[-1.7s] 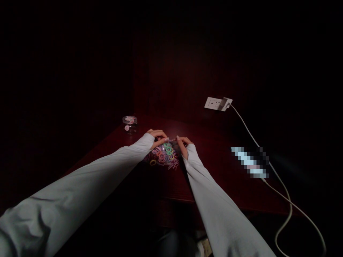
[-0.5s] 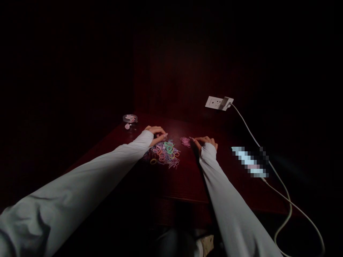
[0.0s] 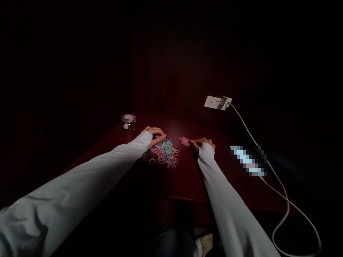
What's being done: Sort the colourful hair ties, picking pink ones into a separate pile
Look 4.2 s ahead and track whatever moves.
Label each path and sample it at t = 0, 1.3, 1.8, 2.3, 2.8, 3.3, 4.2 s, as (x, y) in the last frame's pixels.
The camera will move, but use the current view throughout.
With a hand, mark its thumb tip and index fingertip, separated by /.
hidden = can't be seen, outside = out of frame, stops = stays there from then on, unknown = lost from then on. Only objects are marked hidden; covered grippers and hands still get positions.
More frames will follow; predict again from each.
left hand: (165, 136)/(162, 139) (163, 154)/(167, 145) (164, 142)/(166, 140) (161, 141)/(163, 140) (147, 154)/(159, 141) (149, 157)/(159, 145) (158, 135)/(163, 134)
right hand: (191, 136)/(191, 143) (165, 153)/(164, 145) (170, 145)/(170, 143) (171, 145)/(170, 143) (170, 146)/(167, 145) (171, 145)/(169, 143) (175, 142)/(175, 150)

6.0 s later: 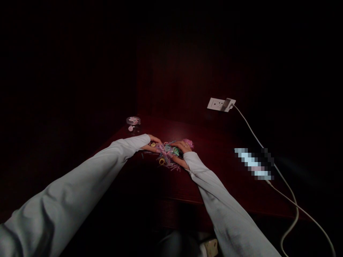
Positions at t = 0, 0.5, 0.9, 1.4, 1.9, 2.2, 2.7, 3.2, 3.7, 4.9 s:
small pink hair tie: hidden hidden hidden hidden hidden hidden (163, 143) (166, 140) (172, 142) (173, 143)
left hand: (160, 153)/(162, 149) (164, 145)/(161, 146) (163, 146)/(161, 147) (163, 144)/(167, 141) (163, 139)/(165, 141) (164, 143)/(164, 144) (164, 144)/(161, 146) (168, 140)/(163, 143) (172, 140)/(168, 142) (170, 140)/(170, 138)
right hand: (168, 155)/(168, 145) (169, 157)/(167, 145) (169, 156)/(167, 145) (169, 152)/(168, 147) (176, 144)/(173, 145) (176, 144)/(173, 145) (176, 144)/(172, 146) (175, 144)/(171, 146) (170, 145)/(169, 145) (172, 145)/(172, 147)

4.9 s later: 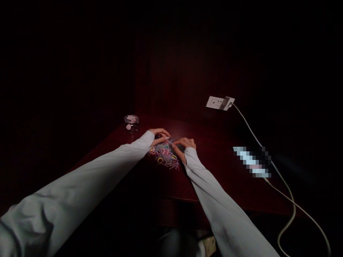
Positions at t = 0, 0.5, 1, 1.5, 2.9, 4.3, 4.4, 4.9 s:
small pink hair tie: (171, 142) (173, 141) (179, 144) (192, 141) (195, 139) hidden hidden hidden
left hand: (168, 139)/(169, 137) (168, 139)/(169, 138) (168, 138)/(169, 136) (167, 139)/(169, 138) (168, 144)/(169, 143) (166, 143)/(168, 143) (165, 149)/(168, 144) (162, 147)/(166, 144)
right hand: (170, 144)/(170, 145) (172, 142)/(169, 146) (179, 142)/(179, 145) (191, 142)/(191, 145) (195, 137)/(191, 142) (182, 143)/(182, 149) stops

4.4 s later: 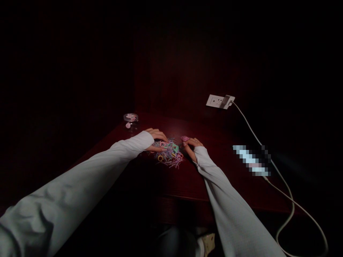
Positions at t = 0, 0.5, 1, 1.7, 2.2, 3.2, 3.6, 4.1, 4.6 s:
left hand: (165, 148)/(168, 143) (162, 145)/(166, 143) (165, 140)/(165, 140) (165, 147)/(167, 144) (164, 151)/(164, 147) (163, 149)/(163, 148) (162, 148)/(163, 147) (162, 146)/(162, 146) (164, 144)/(163, 144)
right hand: (183, 142)/(182, 148) (181, 144)/(181, 148) (177, 146)/(177, 148) (171, 145)/(170, 143) (170, 153)/(168, 146) (167, 150)/(168, 149) (168, 149)/(169, 149) (170, 150)/(169, 148) (166, 151)/(168, 145)

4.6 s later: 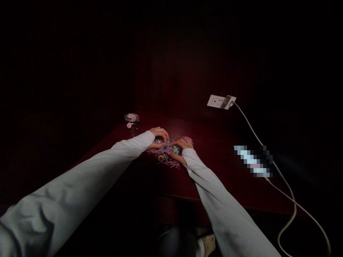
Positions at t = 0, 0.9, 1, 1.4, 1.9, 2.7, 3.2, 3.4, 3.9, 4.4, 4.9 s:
small pink hair tie: hidden (171, 144) (171, 144) (171, 144) (172, 145) (174, 143) (188, 137) (193, 138) (197, 137) hidden hidden
left hand: (165, 144)/(164, 144) (167, 145)/(166, 145) (167, 145)/(166, 145) (168, 144)/(167, 144) (171, 151)/(170, 149) (172, 149)/(170, 149) (168, 145)/(168, 144) (167, 146)/(170, 143) (165, 142)/(168, 138) (163, 158)/(171, 141) (165, 158)/(173, 143)
right hand: (166, 151)/(168, 145) (169, 145)/(170, 147) (169, 145)/(170, 147) (170, 144)/(170, 146) (170, 143)/(170, 145) (172, 142)/(171, 144) (187, 135)/(187, 138) (194, 136)/(194, 139) (198, 133)/(195, 140) (185, 134)/(184, 153) (186, 133)/(182, 150)

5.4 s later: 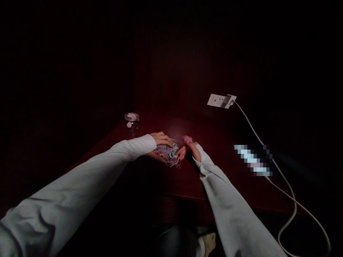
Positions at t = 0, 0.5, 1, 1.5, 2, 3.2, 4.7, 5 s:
small pink hair tie: hidden (178, 162) (178, 164) (175, 144) stops
left hand: (166, 162)/(174, 148) (168, 159)/(174, 146) (168, 157)/(174, 146) (172, 156)/(165, 146) (174, 144)/(167, 145) (170, 141)/(166, 143) (172, 143)/(171, 145) (173, 144)/(170, 146)
right hand: (183, 136)/(181, 155) (179, 160)/(178, 159) (175, 163)/(175, 163) (173, 143)/(172, 145) (170, 143)/(170, 146) (173, 142)/(173, 145) (171, 142)/(171, 146) (172, 140)/(173, 145)

